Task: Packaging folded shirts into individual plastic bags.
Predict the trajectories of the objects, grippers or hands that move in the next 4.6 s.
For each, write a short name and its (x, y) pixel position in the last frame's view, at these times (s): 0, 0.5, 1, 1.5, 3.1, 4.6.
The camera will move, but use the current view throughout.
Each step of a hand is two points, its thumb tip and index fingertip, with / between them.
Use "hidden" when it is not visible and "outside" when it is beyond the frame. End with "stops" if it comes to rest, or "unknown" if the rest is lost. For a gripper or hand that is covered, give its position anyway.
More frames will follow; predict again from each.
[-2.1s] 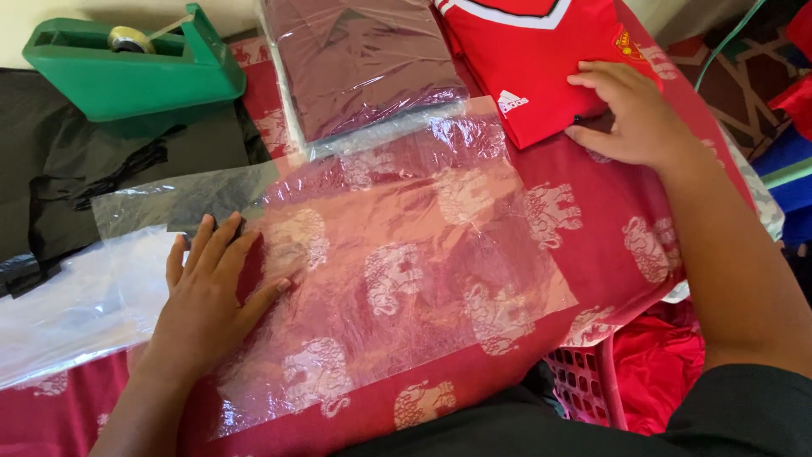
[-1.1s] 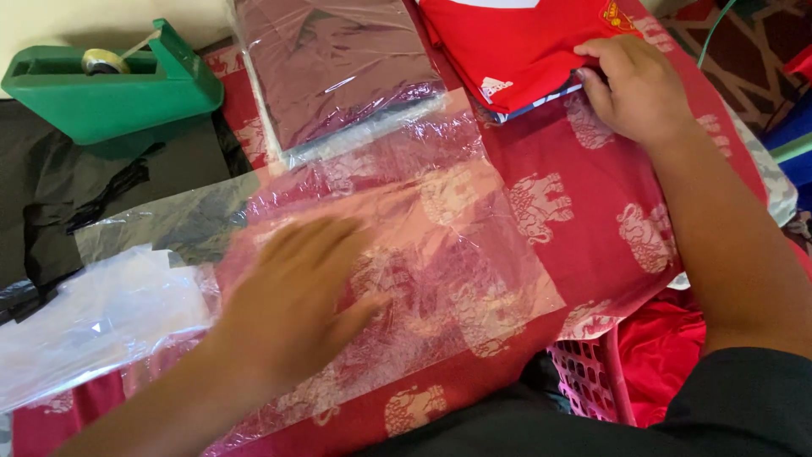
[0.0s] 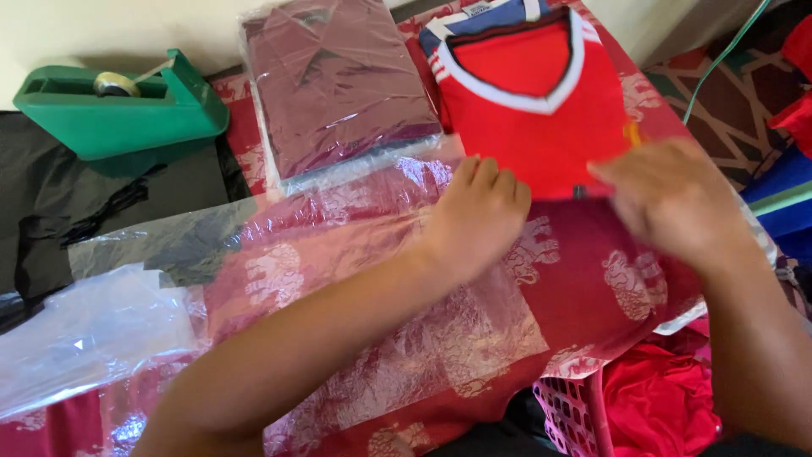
red V-neck football jersey: (533, 112) (536, 203) (537, 202) (552, 170) (491, 197) (477, 210)
clear plastic bag: (311, 302) (311, 302) (311, 302) (311, 302) (303, 309) (223, 315)
left hand: (493, 205)/(504, 188) (490, 302)/(495, 280) (514, 292)/(520, 278) (539, 199)/(532, 191) (87, 327)/(75, 348) (236, 282)/(178, 245)
right hand: (615, 178)/(597, 174) (562, 255)/(557, 227) (535, 110)/(540, 86) (565, 127)/(563, 118) (533, 180)/(517, 165) (529, 201)/(502, 168)

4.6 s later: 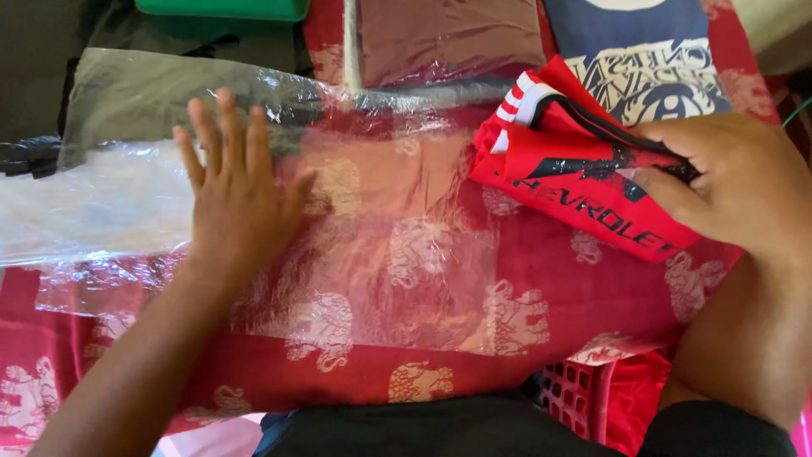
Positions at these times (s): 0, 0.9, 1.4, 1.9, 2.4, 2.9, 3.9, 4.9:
red V-neck football jersey: (594, 171) (626, 168) (579, 186) (544, 198) (510, 181) (462, 203) (407, 177) (401, 157)
clear plastic bag: (285, 203) (274, 196) (269, 201) (262, 195) (268, 189) (269, 187) (275, 177) (271, 178)
left hand: (312, 173)/(259, 114) (451, 218)/(442, 227) (437, 198)/(435, 200) (431, 172)/(429, 162) (456, 216)/(443, 218) (448, 185)/(444, 174) (364, 195)/(356, 170) (424, 263)/(425, 244)
right hand: (653, 178)/(637, 134) (691, 187)/(672, 156) (646, 209)/(637, 171) (583, 206)/(572, 177) (542, 173)/(531, 144) (484, 199)/(476, 186) (419, 168)/(410, 133) (419, 135)/(409, 123)

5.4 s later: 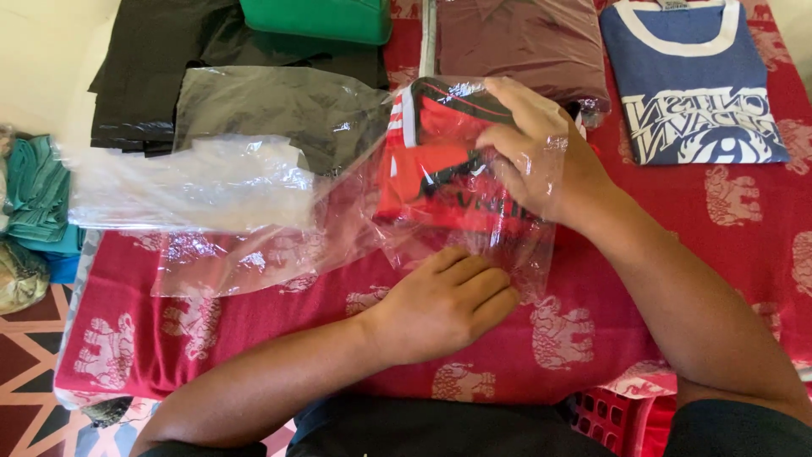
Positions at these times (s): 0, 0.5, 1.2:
red V-neck football jersey: (463, 163) (470, 169) (481, 202)
left hand: (497, 305)/(510, 287) (494, 317)/(482, 276) (353, 292)/(347, 254)
right hand: (499, 162)/(490, 147) (503, 236)/(496, 213) (527, 316)/(500, 273)

